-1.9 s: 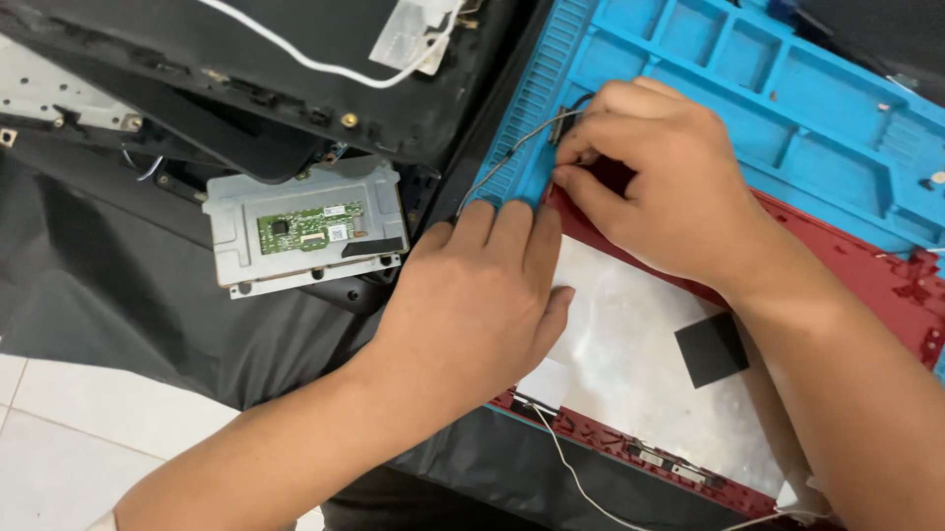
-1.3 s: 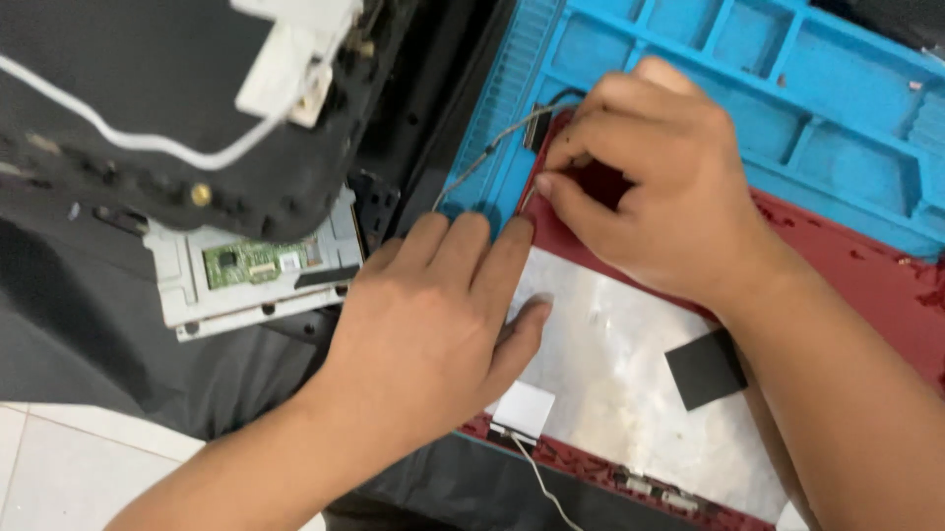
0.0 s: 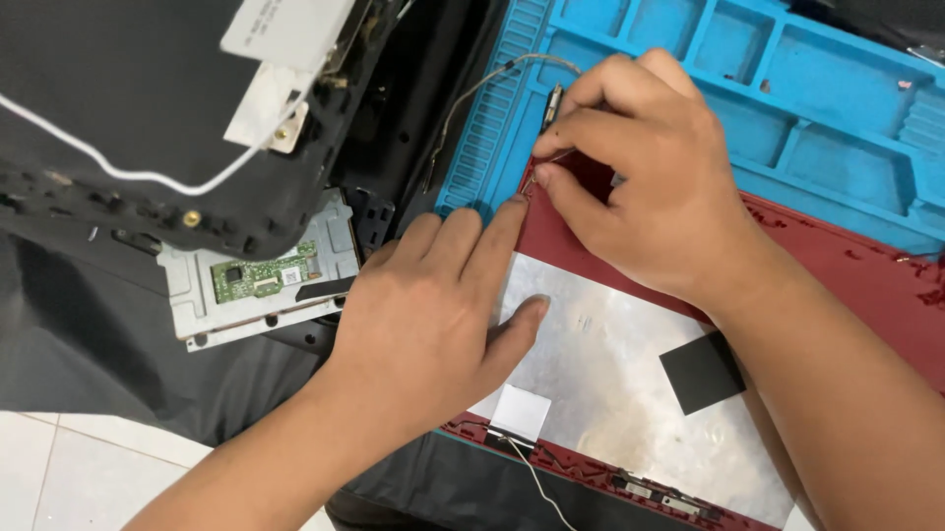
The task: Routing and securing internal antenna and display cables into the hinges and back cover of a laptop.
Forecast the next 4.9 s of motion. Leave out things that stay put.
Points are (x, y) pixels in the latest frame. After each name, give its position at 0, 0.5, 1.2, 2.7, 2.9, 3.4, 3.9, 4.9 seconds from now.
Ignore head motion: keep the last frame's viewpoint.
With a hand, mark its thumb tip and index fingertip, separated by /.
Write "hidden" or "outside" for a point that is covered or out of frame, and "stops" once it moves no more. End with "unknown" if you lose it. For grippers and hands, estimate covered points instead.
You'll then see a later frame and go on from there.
grey display cable with connectors: (558, 94) (560, 90) (569, 90) (574, 45) (569, 51) (562, 67) (564, 60) (578, 73)
left hand: (535, 305)/(512, 202) (543, 300)/(516, 185) (550, 290)/(519, 175) (549, 291)/(517, 177) (551, 290)/(517, 177) (551, 289)/(519, 175) (548, 290)/(517, 174) (543, 297)/(531, 167)
right hand: (548, 164)/(547, 146) (546, 168)/(538, 151) (555, 160)/(558, 156) (547, 159)/(566, 155) (545, 161)/(563, 155) (546, 167)/(554, 169) (558, 155)/(551, 152) (589, 172)/(574, 174)

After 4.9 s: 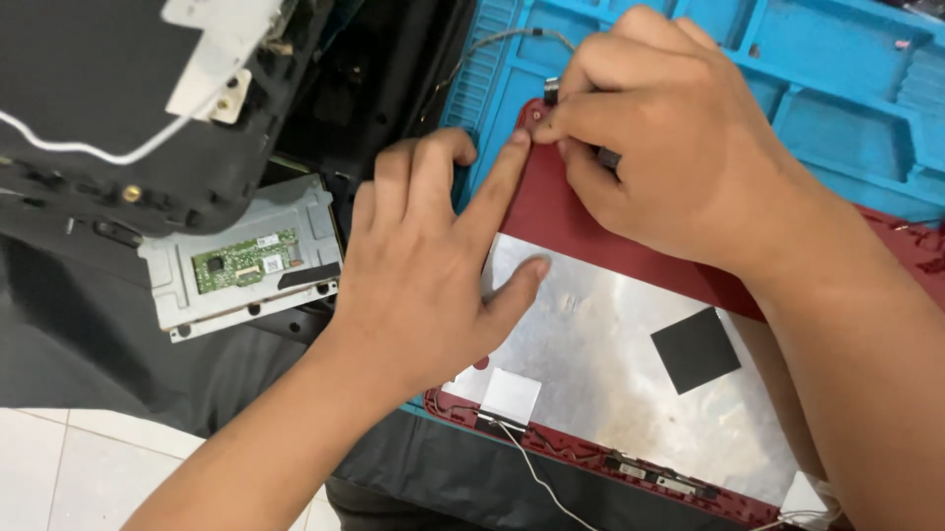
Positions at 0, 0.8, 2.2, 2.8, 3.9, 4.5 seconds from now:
grey display cable with connectors: (558, 38) (547, 55) (603, 123) (617, 126) (623, 45) (616, 39)
left hand: (535, 264)/(516, 133) (547, 255)/(514, 125) (558, 280)/(528, 154) (548, 270)/(534, 149) (565, 289)/(548, 146) (508, 230)/(535, 158)
right hand: (575, 138)/(560, 140) (562, 165)/(550, 152) (584, 140)/(602, 127) (583, 140)/(599, 126) (599, 156)/(607, 151) (586, 168)/(602, 152)

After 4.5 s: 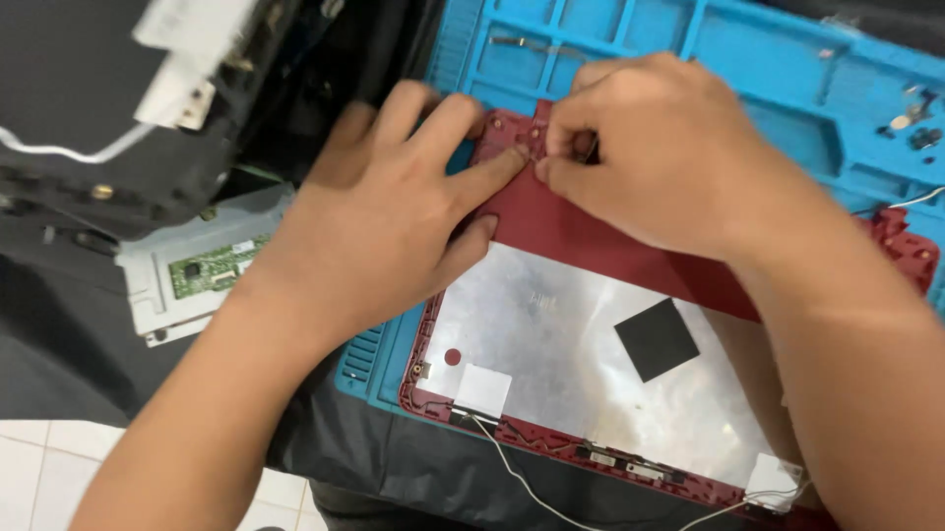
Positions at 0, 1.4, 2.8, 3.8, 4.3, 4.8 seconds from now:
grey display cable with connectors: (576, 56) (578, 118) (563, 133) (550, 118) (550, 128) (545, 147)
left hand: (487, 227)/(510, 160) (498, 226)/(503, 144) (508, 237)/(511, 152) (523, 274)/(537, 157) (517, 281)/(534, 167) (520, 280)/(525, 179)
right hand: (556, 171)/(570, 156) (551, 159)/(560, 130) (559, 184)/(560, 133) (581, 113)/(575, 79) (573, 106)/(595, 98) (568, 149)/(563, 125)

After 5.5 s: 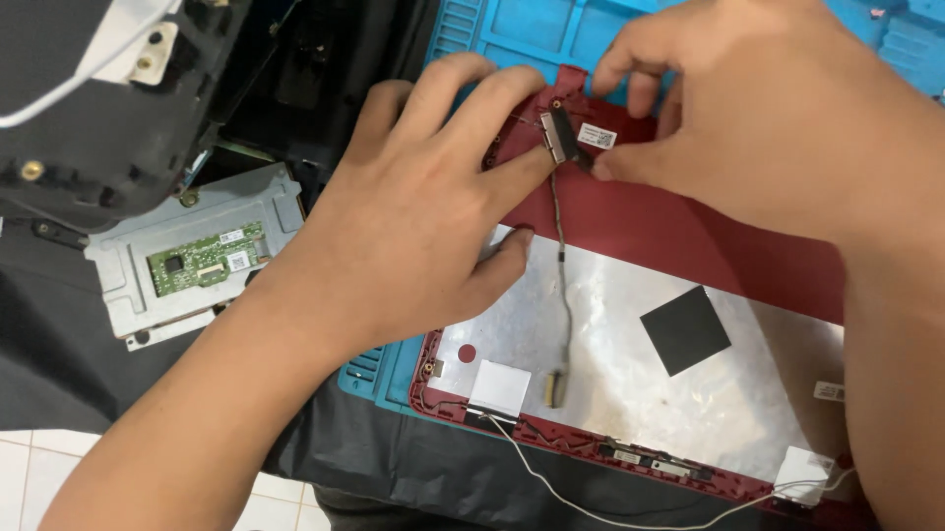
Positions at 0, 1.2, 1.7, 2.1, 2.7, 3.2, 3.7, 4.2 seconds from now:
grey display cable with connectors: (557, 192) (558, 175) (525, 192) (539, 185) (587, 171) (601, 171) (599, 175) (587, 174)
left hand: (506, 246)/(537, 163) (521, 250)/(561, 135) (553, 264)/(560, 129) (546, 264)/(562, 140) (544, 254)/(557, 146) (559, 260)/(560, 137) (565, 259)/(569, 120) (572, 278)/(563, 115)
right hand: (618, 174)/(622, 85) (589, 102)/(601, 77) (584, 110)/(571, 76) (580, 124)/(578, 96) (593, 104)/(601, 72) (581, 117)/(588, 74) (600, 70)/(629, 38) (619, 80)/(613, 57)

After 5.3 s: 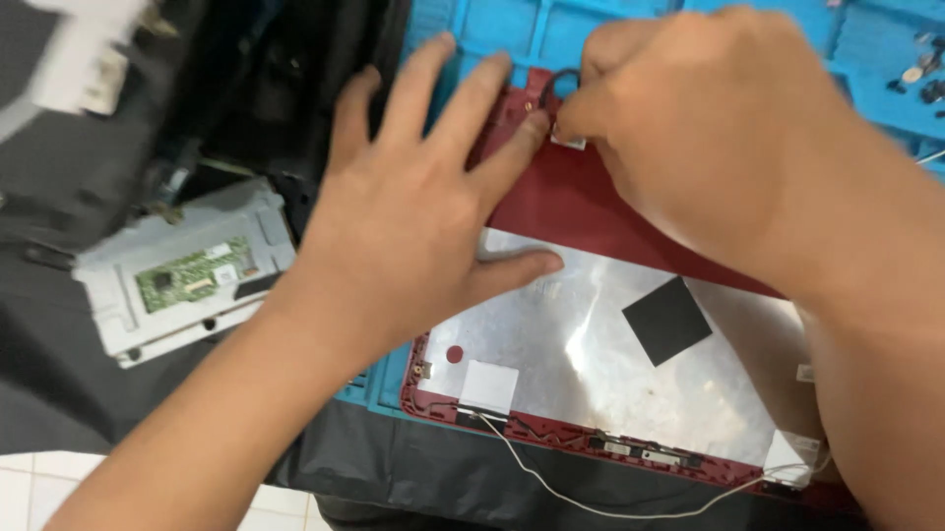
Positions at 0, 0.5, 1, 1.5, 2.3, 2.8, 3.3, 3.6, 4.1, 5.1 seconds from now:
grey display cable with connectors: (558, 89) (574, 87) (573, 88) (576, 87) (575, 93) (574, 90) (575, 90) (574, 92) (576, 96) (574, 103)
left hand: (546, 263)/(533, 122) (530, 253)/(521, 119) (545, 254)/(535, 131) (543, 249)/(541, 128) (538, 251)/(537, 141) (552, 261)/(537, 149) (551, 261)/(536, 134) (557, 269)/(535, 144) (541, 227)/(533, 135) (534, 233)/(543, 134)
right hand: (608, 131)/(581, 134) (611, 155)/(571, 140) (616, 136)/(582, 121) (611, 124)/(587, 116) (612, 143)/(584, 127) (601, 153)/(565, 134) (604, 157)/(569, 140) (594, 165)/(559, 134) (592, 155)/(574, 129) (578, 223)/(573, 141)

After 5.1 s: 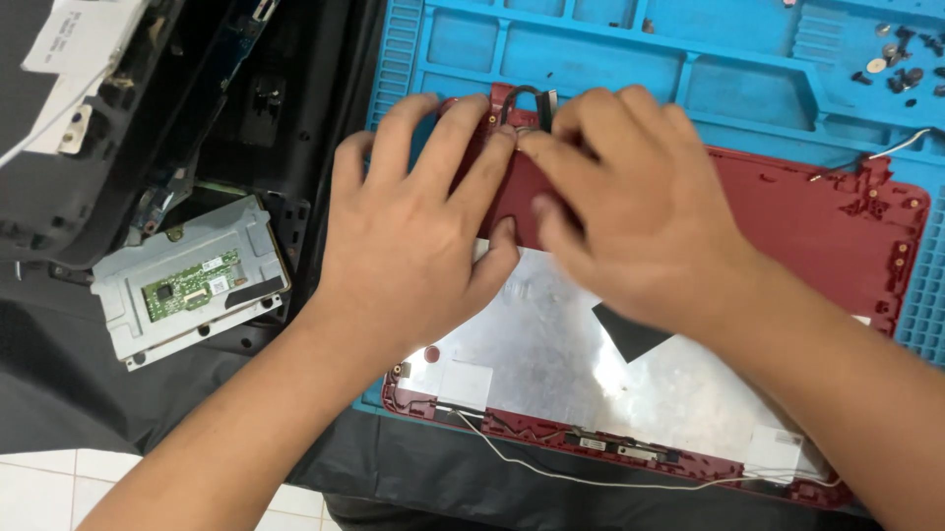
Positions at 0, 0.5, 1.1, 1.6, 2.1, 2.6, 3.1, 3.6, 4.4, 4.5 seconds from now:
grey display cable with connectors: (529, 100) (536, 102) (543, 112) (556, 129) (555, 128) (566, 131) (570, 131) (574, 134) (594, 129) (600, 134)
left hand: (505, 225)/(502, 131) (523, 230)/(505, 129) (520, 230)/(506, 127) (528, 231)/(518, 127) (541, 244)/(545, 143) (549, 269)/(530, 159) (548, 264)/(548, 146) (549, 266)/(556, 157) (577, 257)/(567, 123) (572, 254)/(570, 121)
right hand: (546, 212)/(531, 135) (573, 160)/(527, 133) (586, 146)/(558, 133) (609, 160)/(606, 137) (618, 138)/(597, 129) (638, 142)/(625, 124) (663, 149)/(640, 136) (656, 157)/(657, 140) (646, 157)/(658, 139) (646, 155)/(658, 138)

